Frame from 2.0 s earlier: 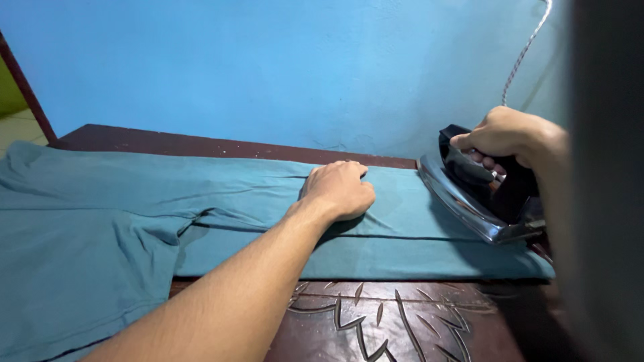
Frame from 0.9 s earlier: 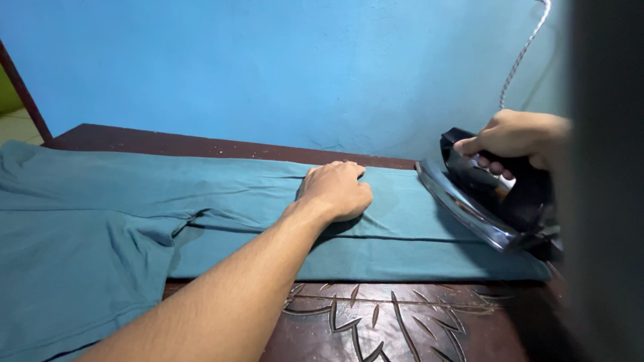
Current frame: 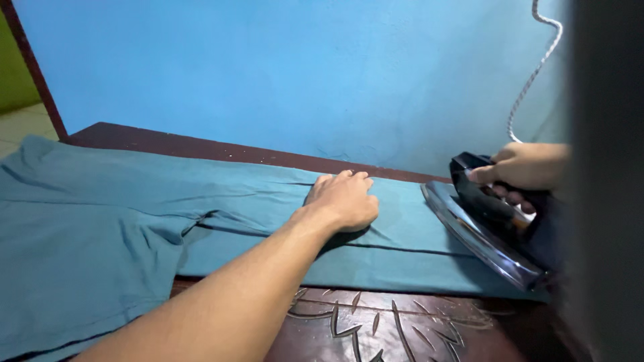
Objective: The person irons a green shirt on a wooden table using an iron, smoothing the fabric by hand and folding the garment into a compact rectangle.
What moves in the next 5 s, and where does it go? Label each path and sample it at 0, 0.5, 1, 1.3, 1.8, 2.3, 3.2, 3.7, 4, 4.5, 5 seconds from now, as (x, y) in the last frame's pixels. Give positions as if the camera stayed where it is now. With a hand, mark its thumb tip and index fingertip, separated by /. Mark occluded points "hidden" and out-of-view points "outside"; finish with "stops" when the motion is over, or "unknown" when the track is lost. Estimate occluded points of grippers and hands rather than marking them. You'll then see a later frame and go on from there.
black and chrome clothes iron: (493, 226) (507, 235) (489, 231) (408, 229) (426, 246) (375, 195) (405, 243) (379, 196) (377, 194) (382, 199) (387, 202)
left hand: (370, 199)/(368, 180) (365, 193)/(362, 184) (301, 173)/(313, 174) (282, 190)/(303, 186) (279, 184)/(295, 172) (268, 185)/(273, 164) (276, 188)/(280, 167) (275, 197)/(262, 143) (285, 193)/(272, 148) (288, 193)/(283, 160) (288, 194)/(283, 161)
right hand: (469, 174)/(496, 191) (499, 183)/(511, 204) (455, 192)/(463, 198) (379, 190)/(386, 197) (402, 207)/(397, 218) (342, 160)/(353, 171) (402, 216)/(400, 221) (344, 159)/(361, 174) (347, 157)/(359, 165) (349, 160)/(365, 175) (349, 168)/(365, 182)

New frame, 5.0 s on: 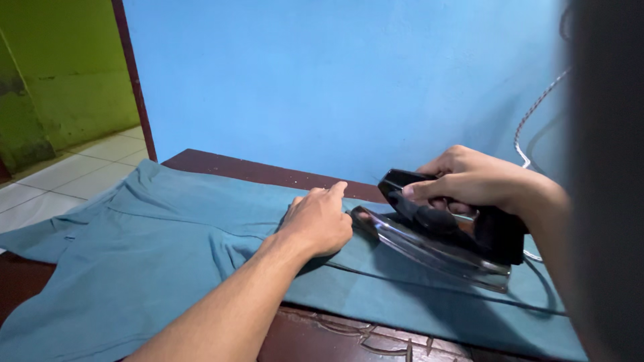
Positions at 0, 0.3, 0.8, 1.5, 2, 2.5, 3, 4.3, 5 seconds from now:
black and chrome clothes iron: (445, 232) (446, 231) (441, 228) (439, 224) (440, 224) (440, 231) (443, 233) (402, 230) (353, 228)
left hand: (342, 216)/(337, 184) (340, 215)/(337, 181) (335, 216)/(336, 180) (337, 214)/(337, 182) (333, 215)/(336, 181) (332, 215)/(334, 183) (340, 222)/(326, 183) (237, 193)/(240, 181) (169, 193)/(175, 166)
right hand: (405, 194)/(422, 209) (407, 196)/(420, 205) (402, 189)/(424, 204) (404, 184)/(421, 196) (403, 183)/(426, 197) (403, 195)/(418, 204) (405, 200)/(413, 204) (359, 196)/(365, 191) (318, 202)/(320, 200)

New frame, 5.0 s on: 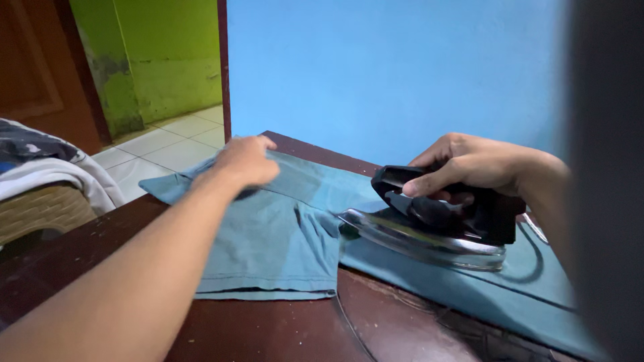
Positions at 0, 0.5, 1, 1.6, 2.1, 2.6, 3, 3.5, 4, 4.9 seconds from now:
black and chrome clothes iron: (435, 221) (361, 192) (288, 185) (300, 172) (292, 158) (299, 173) (305, 164) (405, 190) (427, 198) (564, 234)
teal green shirt: (347, 236) (361, 249) (367, 256) (379, 250) stops
left hand: (265, 167)/(271, 145) (228, 166)/(203, 159) (221, 168)/(210, 169) (218, 131)/(209, 125) (237, 165)/(226, 132) (225, 148)/(207, 132) (261, 169)/(226, 133) (306, 169)/(309, 158) (344, 194)/(322, 167) (443, 202)/(402, 180)
right hand: (405, 192)/(402, 192) (334, 157)/(344, 163) (269, 152)/(294, 162) (276, 134)/(306, 149) (266, 116)/(289, 124) (270, 136)/(296, 150) (275, 123)/(303, 136) (365, 149)/(381, 163) (394, 157)/(412, 174) (517, 181)/(541, 203)

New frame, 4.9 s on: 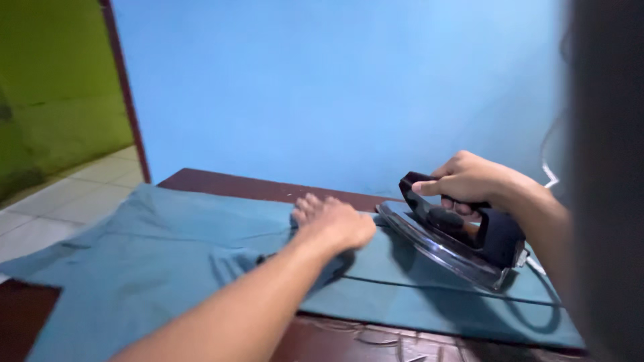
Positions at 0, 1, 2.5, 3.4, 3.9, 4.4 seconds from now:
black and chrome clothes iron: (457, 234) (520, 246) outside outside (643, 228) hidden
left hand: (361, 219)/(324, 203) (320, 232)/(283, 207) (529, 249)/(500, 220) (508, 246)/(496, 235) (450, 211)/(451, 209) (270, 217)/(278, 219)
right hand: (418, 189)/(442, 205) (496, 200)/(510, 205) outside outside (469, 220)/(464, 211) (334, 305)/(298, 279)

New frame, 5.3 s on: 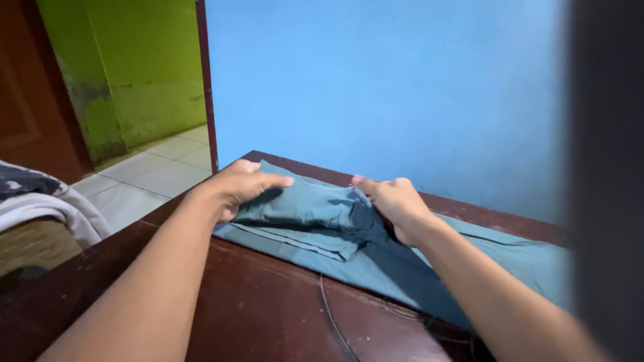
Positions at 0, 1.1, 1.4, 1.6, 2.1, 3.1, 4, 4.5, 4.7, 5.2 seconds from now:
teal green shirt: (377, 246) (364, 252) (382, 249) stops
left hand: (287, 181)/(256, 169) (300, 186)/(308, 170) (300, 197)/(287, 181) (299, 196)/(281, 178) (264, 188)/(248, 172) (274, 189)/(263, 170) (275, 190)/(264, 172) (291, 189)/(297, 176) (306, 195)/(307, 181) (271, 183)/(261, 165)
right hand: (361, 181)/(360, 199) (318, 196)/(313, 173) (312, 212)/(315, 191) (309, 220)/(332, 192) (299, 225)/(337, 193) (300, 219)/(345, 192) (304, 219)/(344, 194) (303, 223)/(350, 191) (305, 221)/(348, 191) (300, 221)/(343, 193)

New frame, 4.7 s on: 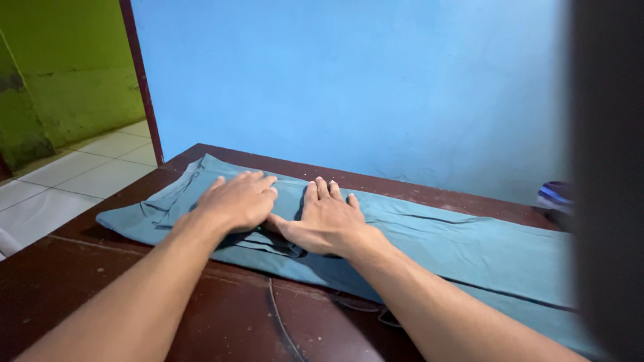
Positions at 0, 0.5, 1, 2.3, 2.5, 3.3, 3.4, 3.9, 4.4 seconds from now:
black and chrome clothes iron: hidden hidden hidden outside outside outside outside outside (445, 191)
left hand: (269, 187)/(271, 173) (230, 177)/(218, 158) (261, 184)/(262, 160) (632, 177)/(625, 175) outside outside outside (540, 138)/(544, 141) (256, 156)/(268, 156)
right hand: (267, 217)/(315, 180) (261, 217)/(310, 184) (263, 220)/(310, 180) outside outside outside outside outside (409, 148)/(417, 147)

